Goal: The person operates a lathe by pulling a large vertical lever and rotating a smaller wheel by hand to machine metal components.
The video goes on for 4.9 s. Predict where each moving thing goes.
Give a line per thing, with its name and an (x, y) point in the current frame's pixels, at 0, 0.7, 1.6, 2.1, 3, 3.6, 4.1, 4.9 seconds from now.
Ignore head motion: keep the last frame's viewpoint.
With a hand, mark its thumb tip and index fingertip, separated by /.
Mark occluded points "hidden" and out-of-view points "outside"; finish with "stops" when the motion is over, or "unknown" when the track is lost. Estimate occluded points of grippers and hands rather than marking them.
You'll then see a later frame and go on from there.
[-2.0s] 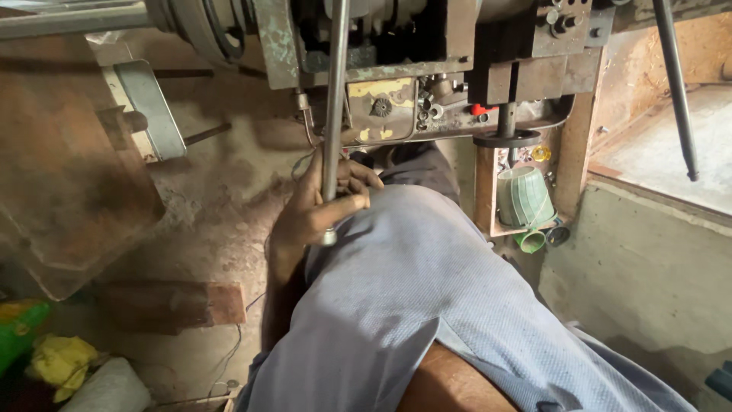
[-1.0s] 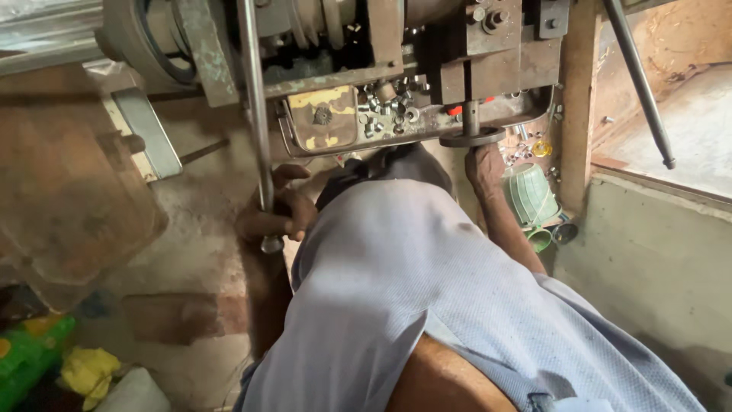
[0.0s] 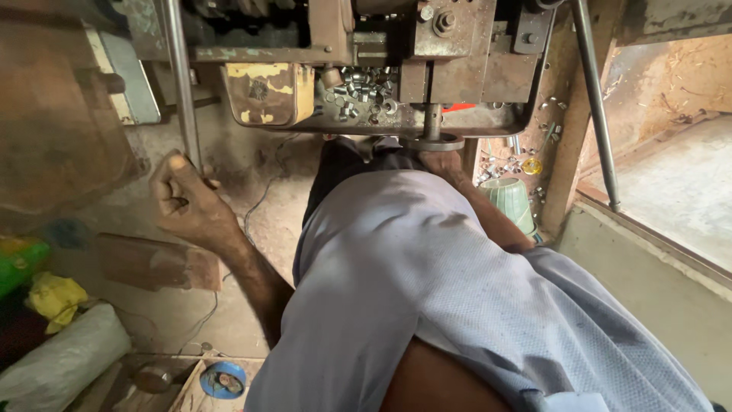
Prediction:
long steel lever with knob: (182, 82) (220, 116) (222, 120) (204, 119) (163, 95) (146, 85) (148, 90) (156, 86)
small metal handwheel: (432, 143) (440, 150) (420, 149) (404, 149) (410, 130) (420, 139) stops
left hand: (189, 157)/(184, 155) (191, 171)/(210, 174) (198, 164)/(215, 170) (139, 230)/(108, 184) (100, 211)/(131, 181) (51, 202)/(94, 185) (84, 191)/(98, 188) (80, 198)/(106, 193)
right hand: (417, 156)/(419, 149) (415, 154)/(416, 148) (402, 152)/(404, 146) (401, 150)/(404, 145) (391, 136)/(398, 135) (388, 151)/(399, 150) (385, 152)/(395, 148) (382, 150)/(391, 146)

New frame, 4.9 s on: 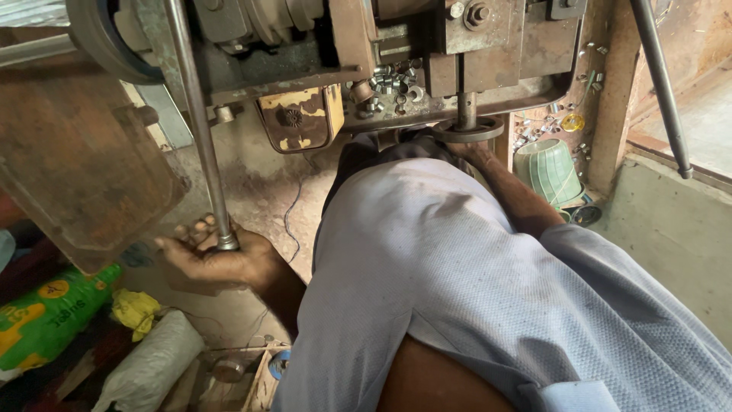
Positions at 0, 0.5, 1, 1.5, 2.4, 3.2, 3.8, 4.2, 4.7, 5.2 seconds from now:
long steel lever with knob: (200, 124) (158, 105) (131, 78) (130, 78) (128, 78) (129, 85) (131, 89) (150, 90) (132, 85) (129, 82)
left hand: (160, 241)/(180, 232) (98, 256)/(121, 240) (67, 250)/(60, 228) (61, 243)/(85, 237) (57, 238)/(73, 225) (55, 240)/(83, 237) (67, 245)/(81, 232) (100, 248)/(99, 230) (71, 251)/(87, 234) (61, 246)/(79, 231)
right hand: (423, 132)/(433, 125) (423, 133)/(432, 130) (433, 128)/(436, 128) (429, 151)/(426, 149) (437, 151)/(431, 158) (480, 143)/(473, 136) (446, 173)/(434, 166) (461, 139)/(459, 133) (429, 141)/(429, 144) (439, 144)/(439, 142)

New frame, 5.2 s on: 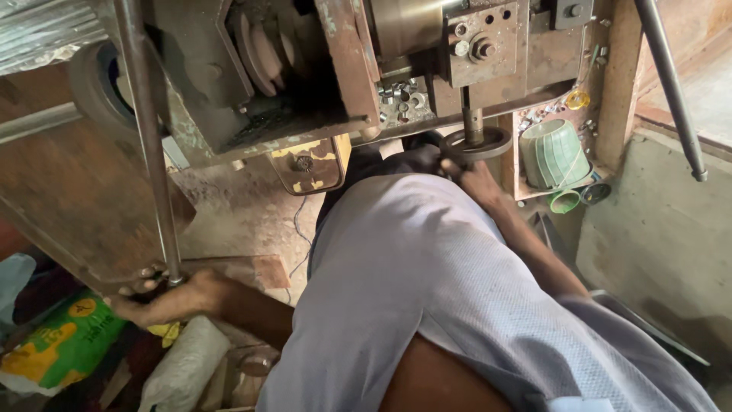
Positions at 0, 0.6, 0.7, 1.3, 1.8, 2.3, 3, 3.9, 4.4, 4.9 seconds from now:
long steel lever with knob: (151, 140) (152, 141) (152, 142) (148, 143) (151, 147) (163, 151) (148, 148) (148, 151) (152, 149) (158, 152)
left hand: (112, 307)/(125, 289) (111, 304)/(131, 290) (112, 304)/(132, 291) (110, 307)/(137, 297) (108, 307)/(125, 287) (137, 300)/(143, 290) (103, 307)/(127, 293) (107, 308)/(121, 286) (106, 303)/(129, 292) (121, 307)/(133, 287)
right hand: (454, 159)/(453, 155) (540, 132)/(502, 148) (540, 130)/(501, 147) (537, 126)/(497, 137) (450, 151)/(447, 154) (471, 153)/(470, 149) (452, 161)/(447, 164) (530, 124)/(486, 134) (488, 153)/(477, 147) (455, 150)/(452, 149)

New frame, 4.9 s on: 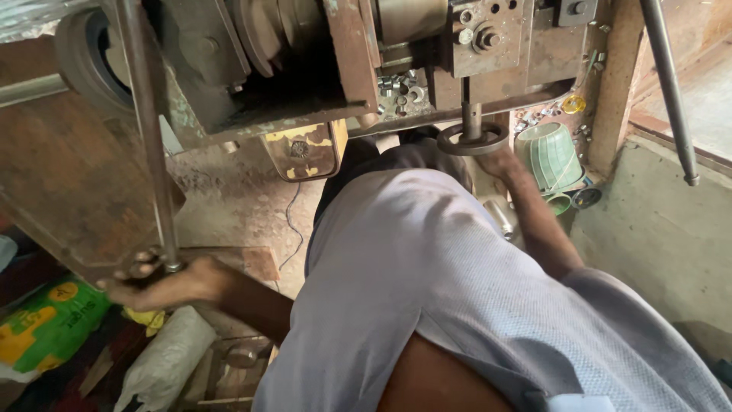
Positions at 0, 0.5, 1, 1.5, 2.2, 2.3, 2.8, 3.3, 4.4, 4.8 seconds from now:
left hand: (109, 294)/(122, 275) (91, 291)/(115, 278) (93, 290)/(122, 279) (102, 293)/(118, 276) (99, 288)/(121, 277) (106, 289)/(124, 272) (92, 287)/(111, 272) (92, 288)/(114, 274) (103, 282)/(124, 276) (110, 288)/(126, 272)
right hand: (455, 145)/(451, 145) (454, 151)/(453, 149) (535, 126)/(503, 127) (530, 123)/(488, 133) (447, 153)/(450, 151) (463, 145)/(461, 146) (481, 151)/(474, 145) (530, 124)/(500, 127) (483, 154)/(478, 159) (462, 141)/(448, 139)

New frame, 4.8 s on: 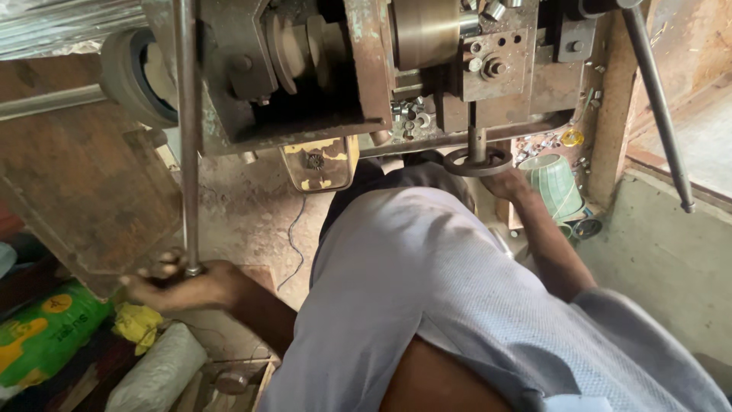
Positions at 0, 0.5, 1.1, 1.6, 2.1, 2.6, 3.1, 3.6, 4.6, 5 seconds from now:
long steel lever with knob: (189, 135) (181, 139) (183, 140) (182, 140) (180, 141) (178, 138) (178, 140) (178, 142) (180, 144) (172, 141)
left hand: (123, 285)/(140, 271) (112, 288)/(123, 271) (116, 286)/(138, 275) (119, 287)/(135, 274) (121, 282)/(139, 273) (115, 282)/(118, 262) (112, 285)/(118, 267) (115, 286)/(131, 274) (121, 285)/(128, 269) (112, 287)/(111, 266)
right hand: (466, 163)/(452, 161) (465, 174)/(463, 169) (537, 148)/(498, 153) (471, 171)/(458, 177) (453, 170)/(452, 169) (491, 181)/(478, 186) (531, 147)/(496, 156) (535, 146)/(493, 153) (467, 171)/(460, 163) (473, 166)/(469, 165)

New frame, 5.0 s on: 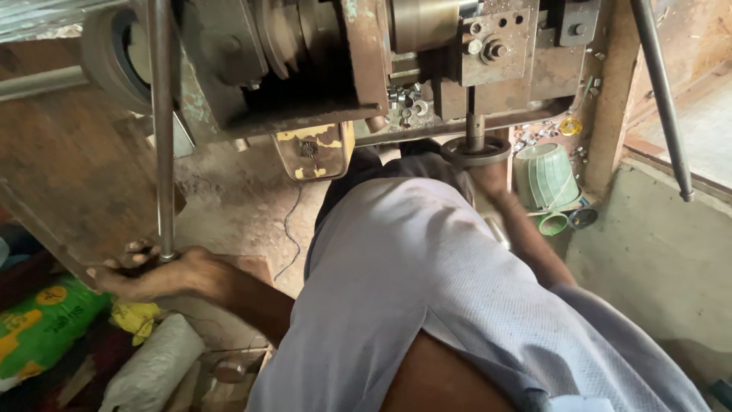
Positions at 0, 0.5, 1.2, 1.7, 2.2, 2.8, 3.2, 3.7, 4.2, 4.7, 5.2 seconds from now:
left hand: (105, 278)/(104, 257) (103, 275)/(119, 261) (104, 273)/(118, 257) (111, 273)/(129, 262) (103, 273)/(99, 255) (105, 277)/(100, 257) (103, 275)/(113, 257) (104, 272)/(118, 256) (107, 269)/(117, 258) (105, 275)/(101, 258) (104, 273)/(110, 255)
right hand: (474, 156)/(470, 155) (532, 137)/(501, 140) (456, 164)/(453, 176) (454, 160)/(449, 157) (494, 169)/(485, 168) (532, 139)/(498, 143) (529, 140)/(492, 146) (494, 170)/(483, 174) (482, 164)/(471, 155) (473, 160)/(461, 166) (537, 136)/(505, 137)

